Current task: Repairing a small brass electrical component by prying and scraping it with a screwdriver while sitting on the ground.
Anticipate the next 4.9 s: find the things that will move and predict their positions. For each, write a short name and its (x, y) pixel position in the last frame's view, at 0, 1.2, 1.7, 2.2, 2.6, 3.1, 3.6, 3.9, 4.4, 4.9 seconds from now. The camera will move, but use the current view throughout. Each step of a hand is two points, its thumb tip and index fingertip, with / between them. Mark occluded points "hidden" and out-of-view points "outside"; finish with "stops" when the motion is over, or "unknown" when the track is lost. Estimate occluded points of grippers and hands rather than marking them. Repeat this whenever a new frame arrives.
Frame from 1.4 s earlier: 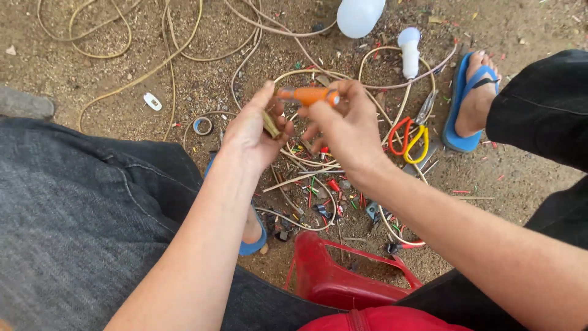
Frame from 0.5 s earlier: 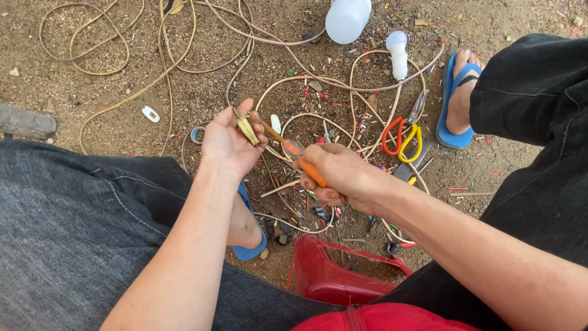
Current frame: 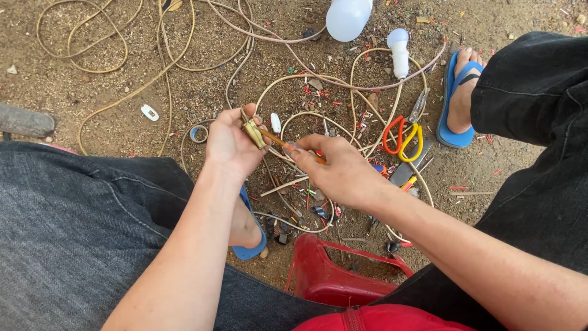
orange-handled screwdriver: (292, 149) (295, 159) (296, 162) (296, 161) (297, 161) (297, 162) stops
small brass-colored electrical plug: (254, 133) (258, 143) (259, 149) stops
left hand: (237, 107)/(250, 104) (247, 123)/(261, 122) (249, 130)/(265, 130) (248, 132)/(263, 129) (249, 133)/(264, 130) (248, 136)/(263, 131) (248, 135)/(263, 130) (248, 135)/(263, 130) stops
right hand: (301, 156)/(294, 153) (300, 165)/(297, 154) (297, 165)/(293, 163) (299, 159)/(298, 159) (295, 166)/(296, 163) (300, 160)/(301, 160) (296, 159)/(296, 162) (296, 161)/(295, 168) (294, 170)/(295, 168) (289, 171)/(289, 174)

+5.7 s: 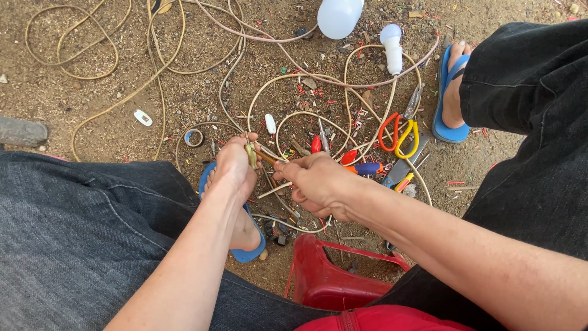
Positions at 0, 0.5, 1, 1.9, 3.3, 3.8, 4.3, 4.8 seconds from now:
small brass-colored electrical plug: (252, 155) (252, 156) (256, 159) (258, 158) (252, 141) (248, 140) (251, 141) (253, 145)
left hand: (238, 141)/(254, 135) (238, 142)/(254, 136) (242, 144)/(257, 140) (245, 145)/(261, 141) (237, 122)/(254, 118) (234, 123)/(253, 113) (238, 125)/(254, 118) (241, 129)/(258, 123)
right hand: (285, 163)/(279, 180) (283, 164)/(278, 181) (289, 168)/(291, 170) (298, 161)/(289, 178) (285, 171)/(286, 161) (278, 169)/(278, 170) (283, 168)/(284, 169) (284, 167)/(285, 171)

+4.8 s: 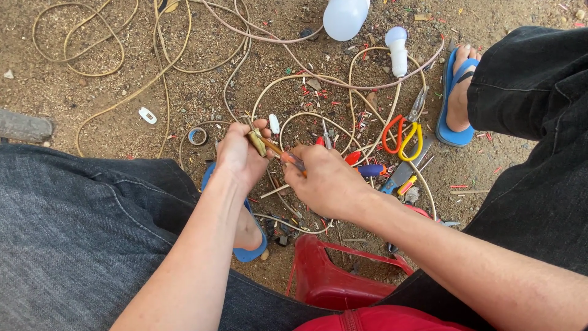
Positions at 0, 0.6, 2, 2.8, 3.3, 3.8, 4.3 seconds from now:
orange-handled screwdriver: (287, 157) (289, 161) (288, 170) (285, 159) (286, 164) (287, 169) (288, 172)
small brass-colored electrical plug: (257, 143) (259, 152) (259, 158) (256, 151) (254, 151) (258, 154) (257, 159)
left hand: (245, 126)/(262, 121) (247, 136)/(265, 134) (248, 143)/(266, 143) (245, 137)/(262, 129) (240, 136)/(258, 130) (244, 139)/(263, 135) (245, 144)/(262, 144)
right hand: (289, 164)/(289, 168) (290, 162)/(294, 168) (297, 181)/(301, 179) (290, 165)/(290, 178) (291, 169)/(296, 181) (292, 178)/(300, 185) (288, 176)/(288, 183)

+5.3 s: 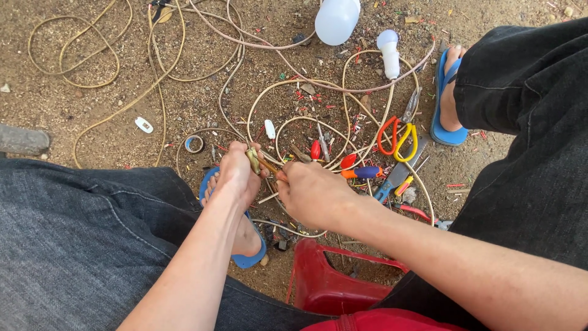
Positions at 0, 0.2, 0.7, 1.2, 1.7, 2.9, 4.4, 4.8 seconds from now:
orange-handled screwdriver: (283, 176) (284, 173) (283, 174) (282, 174) (283, 176) (288, 174) (292, 169) (292, 168)
right hand: (286, 183)/(293, 188) (284, 175)/(284, 181) (283, 175)/(277, 192) (281, 172)/(272, 189) (279, 169)/(269, 188) (282, 169)/(270, 188) (289, 167)/(282, 185) (290, 166)/(283, 184)

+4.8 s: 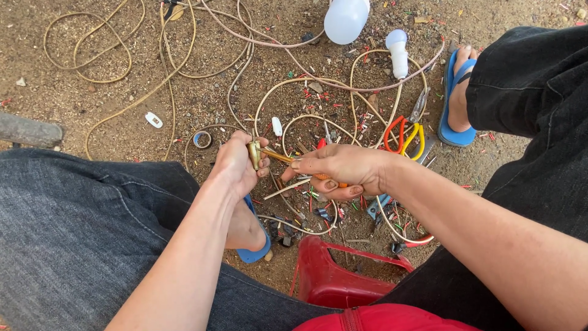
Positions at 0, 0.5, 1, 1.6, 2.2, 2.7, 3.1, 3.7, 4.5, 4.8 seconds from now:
orange-handled screwdriver: (299, 165) (299, 166) (299, 166) (299, 165) (302, 151) (298, 161) stops
left hand: (248, 138)/(266, 141) (249, 139)/(266, 143) (249, 139)/(265, 145) (250, 140)/(266, 144) (244, 131)/(260, 123) (239, 125)/(269, 117) (242, 126)/(268, 124) (246, 122)/(276, 130) (237, 123)/(265, 123) (241, 123)/(271, 128)
right hand: (297, 163)/(289, 181) (297, 164)/(289, 181) (295, 165)/(289, 181) (297, 165)/(290, 182) (296, 155)/(297, 160) (295, 163)/(295, 168) (294, 163)/(294, 171) (297, 163)/(294, 182) (295, 165)/(291, 182) (295, 165)/(296, 183)

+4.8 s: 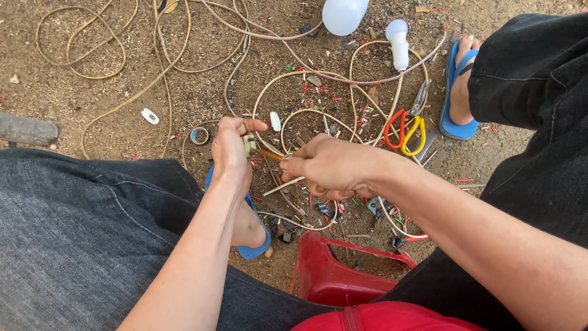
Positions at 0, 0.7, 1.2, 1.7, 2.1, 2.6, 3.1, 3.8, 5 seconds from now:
orange-handled screwdriver: (291, 163) (286, 169) (274, 175) (279, 159) (284, 161) (285, 161) (283, 162) (281, 165) (278, 167)
left hand: (238, 122)/(268, 126) (238, 124)/(263, 126) (221, 126)/(249, 124) (226, 127)/(244, 118) (225, 126)/(249, 122) (228, 129)/(251, 127) (230, 134)/(253, 132) (227, 134)/(246, 128) (230, 139)/(247, 134)
right hand: (291, 164)/(294, 182) (286, 168)/(292, 182) (276, 178)/(287, 187) (282, 158)/(290, 173) (288, 154)/(294, 156) (287, 160)/(290, 167) (283, 163)/(288, 173) (284, 155)/(275, 179) (282, 173)/(291, 173)

